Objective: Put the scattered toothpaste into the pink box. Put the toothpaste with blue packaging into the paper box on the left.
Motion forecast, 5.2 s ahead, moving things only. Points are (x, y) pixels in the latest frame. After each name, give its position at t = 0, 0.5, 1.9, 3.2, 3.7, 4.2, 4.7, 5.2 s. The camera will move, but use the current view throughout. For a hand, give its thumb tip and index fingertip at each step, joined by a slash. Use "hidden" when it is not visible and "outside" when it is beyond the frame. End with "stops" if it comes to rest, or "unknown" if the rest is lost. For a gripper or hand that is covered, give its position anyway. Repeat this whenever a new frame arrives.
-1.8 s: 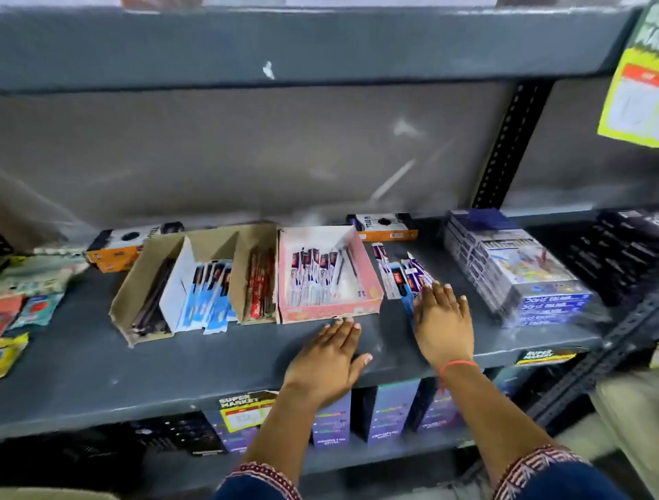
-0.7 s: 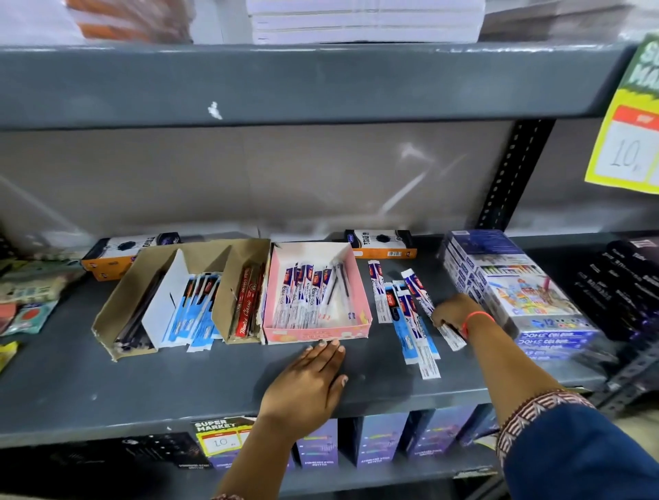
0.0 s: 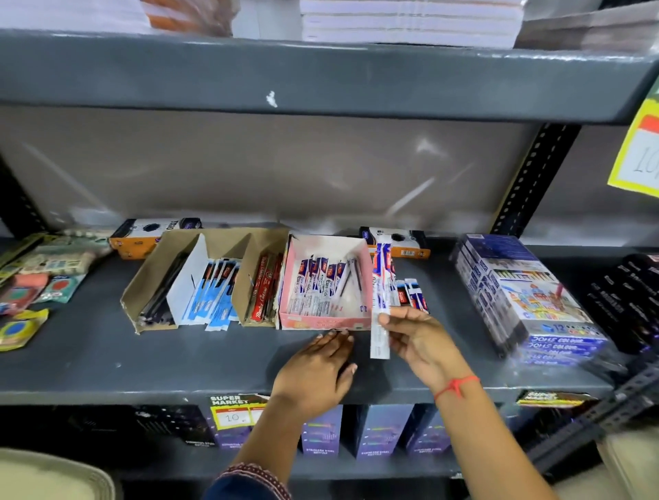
white and purple toothpaste packet: (382, 297) (352, 300) hidden hidden hidden hidden hidden hidden
white and purple toothpaste packet: (405, 297) (405, 297) (430, 324) (370, 285) (325, 270) (304, 277) hidden hidden
blue toothpaste packet: (418, 298) (418, 298) (418, 298) (418, 298) (418, 298) (418, 298) (421, 305) (438, 322)
left hand: (356, 357)/(356, 325) (348, 368)/(347, 351) (349, 350)/(348, 365) (352, 363)/(351, 351) (347, 369)/(349, 358) (345, 368)/(347, 351) (349, 357)/(351, 335) (351, 356)/(354, 324)
right hand: (376, 325)/(384, 315) (349, 331)/(350, 323) (433, 322)/(427, 324) (372, 292)/(371, 286) (337, 275)/(337, 267) (320, 276)/(314, 278) (434, 314)/(441, 308) (445, 321)/(450, 324)

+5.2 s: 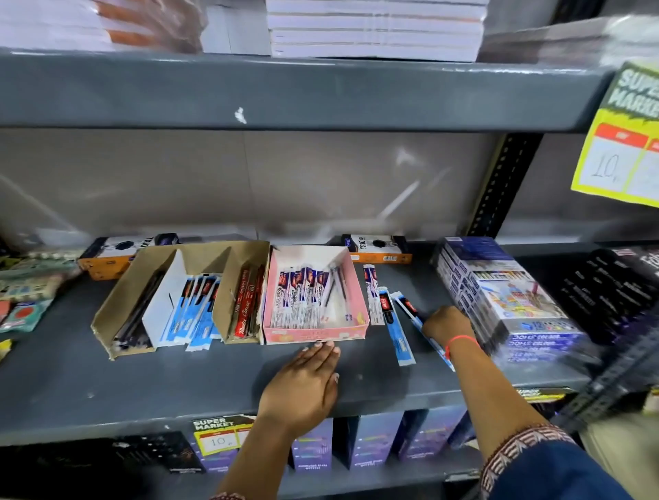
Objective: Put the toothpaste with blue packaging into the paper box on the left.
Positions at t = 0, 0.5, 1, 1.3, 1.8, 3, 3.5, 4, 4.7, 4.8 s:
blue toothpaste packet: (422, 327) (424, 327) (400, 299) (380, 307) (344, 303) (163, 305) (170, 310) (175, 316) hidden hidden
left hand: (338, 367)/(340, 334) (340, 364)/(341, 332) (335, 363)/(338, 382) (339, 388)/(340, 386) (332, 367)/(332, 340) (159, 389)/(159, 381) (130, 374)/(96, 351) (140, 366)/(92, 350) (183, 380)/(125, 369) (210, 381)/(152, 369)
right hand: (430, 325)/(435, 327) (427, 327)/(429, 329) (397, 316)/(402, 306) (377, 324)/(382, 312) (343, 320)/(347, 307) (185, 311)/(162, 304) (185, 311)/(184, 309) (193, 312)/(197, 299) (313, 297)/(314, 279) (371, 305)/(376, 291)

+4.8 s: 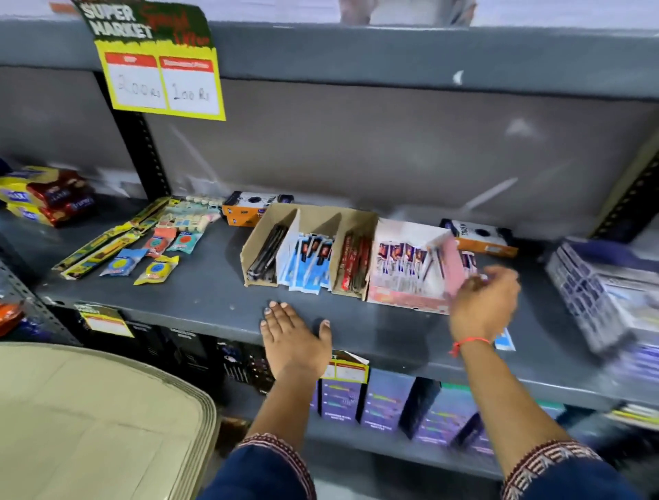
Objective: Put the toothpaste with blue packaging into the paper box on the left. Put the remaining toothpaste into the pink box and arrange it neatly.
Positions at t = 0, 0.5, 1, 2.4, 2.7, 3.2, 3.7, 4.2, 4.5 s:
blue toothpaste packet: (504, 339) (504, 316) (504, 281) (294, 262) (304, 252) (300, 256) hidden hidden hidden
left hand: (322, 319)/(279, 298) (412, 336)/(366, 308) (390, 324)/(353, 299) (282, 300)/(242, 281) (281, 298)/(241, 279) (282, 300)/(242, 281) (325, 312)/(285, 293) (361, 311)/(324, 295) (362, 309)/(326, 292)
right hand: (483, 282)/(489, 271) (500, 330)/(511, 319) (483, 320)/(495, 313) (302, 277)/(286, 277) (303, 256)/(306, 254) (308, 267)/(296, 271) (394, 272)/(380, 263) (491, 295)/(490, 295) (483, 289)/(485, 286)

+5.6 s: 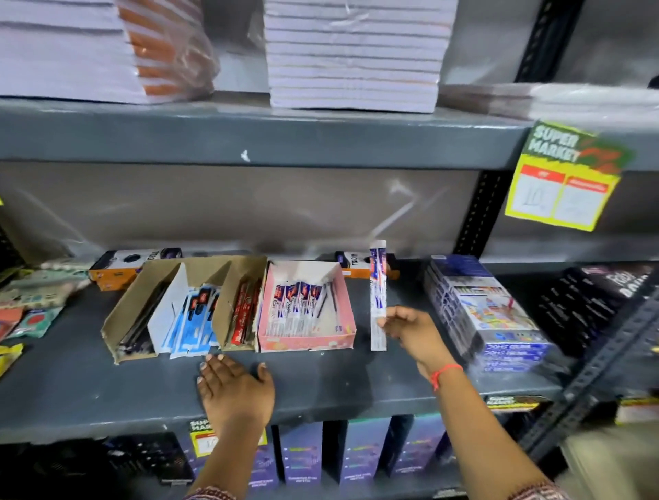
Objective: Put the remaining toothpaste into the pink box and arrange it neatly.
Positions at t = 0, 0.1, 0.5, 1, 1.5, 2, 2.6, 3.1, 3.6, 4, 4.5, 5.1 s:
white and purple toothpaste packet: (378, 295) (369, 289) (333, 287) (298, 299) (298, 306) hidden hidden hidden hidden hidden hidden hidden
right hand: (379, 323)/(375, 317) (370, 319)/(363, 311) (335, 316)/(329, 313) (305, 305)/(304, 304) (298, 313)/(303, 312) (335, 312)/(334, 298) (337, 309)/(336, 310) (338, 309)/(337, 307) (345, 308)/(342, 307) (331, 304)/(329, 301) (324, 313)/(326, 306) (338, 306)/(339, 298)

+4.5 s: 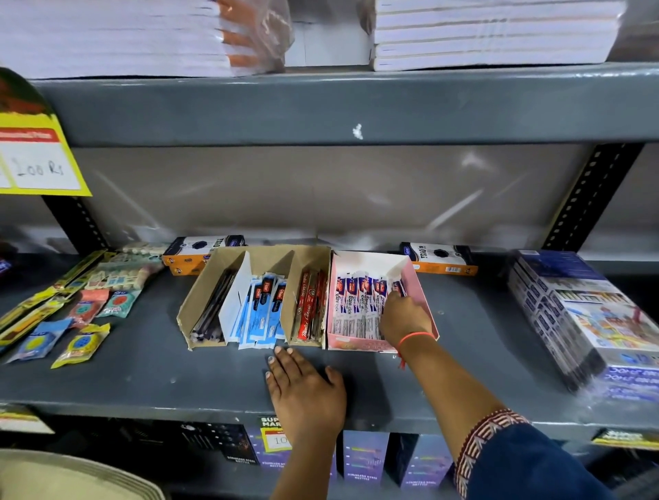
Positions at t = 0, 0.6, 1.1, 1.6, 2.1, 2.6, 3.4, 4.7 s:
left hand: (325, 368)/(284, 344) (325, 367)/(285, 347) (324, 365)/(284, 342) (331, 376)/(300, 371) (326, 367)/(287, 345) (331, 381)/(299, 378) (334, 382)/(302, 380) (320, 363)/(287, 345)
right hand: (397, 312)/(397, 304) (413, 305)/(412, 296) (400, 306)/(399, 303) (357, 333)/(348, 306) (372, 321)/(379, 332) (390, 317)/(389, 320) (320, 334)/(326, 306) (409, 313)/(421, 318)

